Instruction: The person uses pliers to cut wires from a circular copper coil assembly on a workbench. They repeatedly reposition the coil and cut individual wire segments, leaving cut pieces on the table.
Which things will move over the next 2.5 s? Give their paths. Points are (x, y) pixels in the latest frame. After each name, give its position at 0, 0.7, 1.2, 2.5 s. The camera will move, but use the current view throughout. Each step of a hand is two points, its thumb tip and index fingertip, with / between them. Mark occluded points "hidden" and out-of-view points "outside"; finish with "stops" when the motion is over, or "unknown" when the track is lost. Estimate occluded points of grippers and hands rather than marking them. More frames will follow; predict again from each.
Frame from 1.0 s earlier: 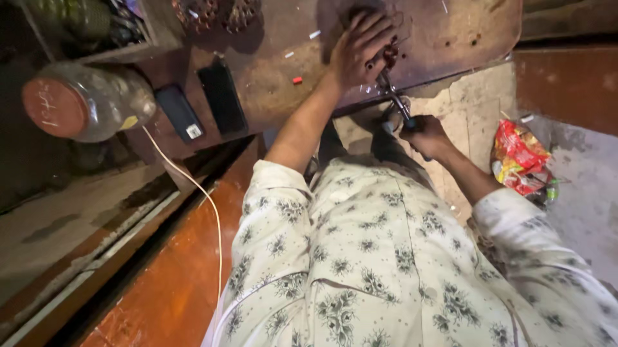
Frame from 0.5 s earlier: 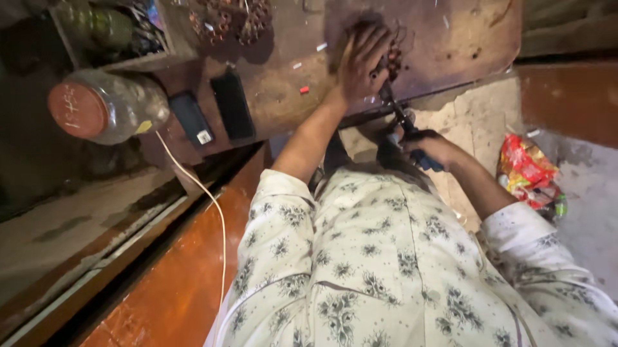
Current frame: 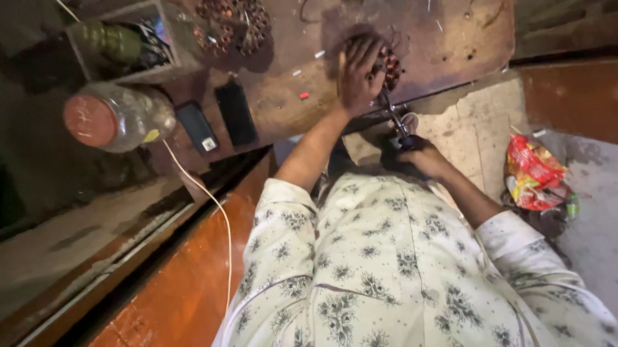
dark-handled pliers: (399, 126) (408, 132) (412, 129) (403, 122)
left hand: (382, 72)/(379, 39) (389, 77)/(396, 45) stops
right hand: (400, 157)/(398, 146) (413, 161)/(408, 164) (411, 151)/(407, 148) (402, 144)/(408, 144)

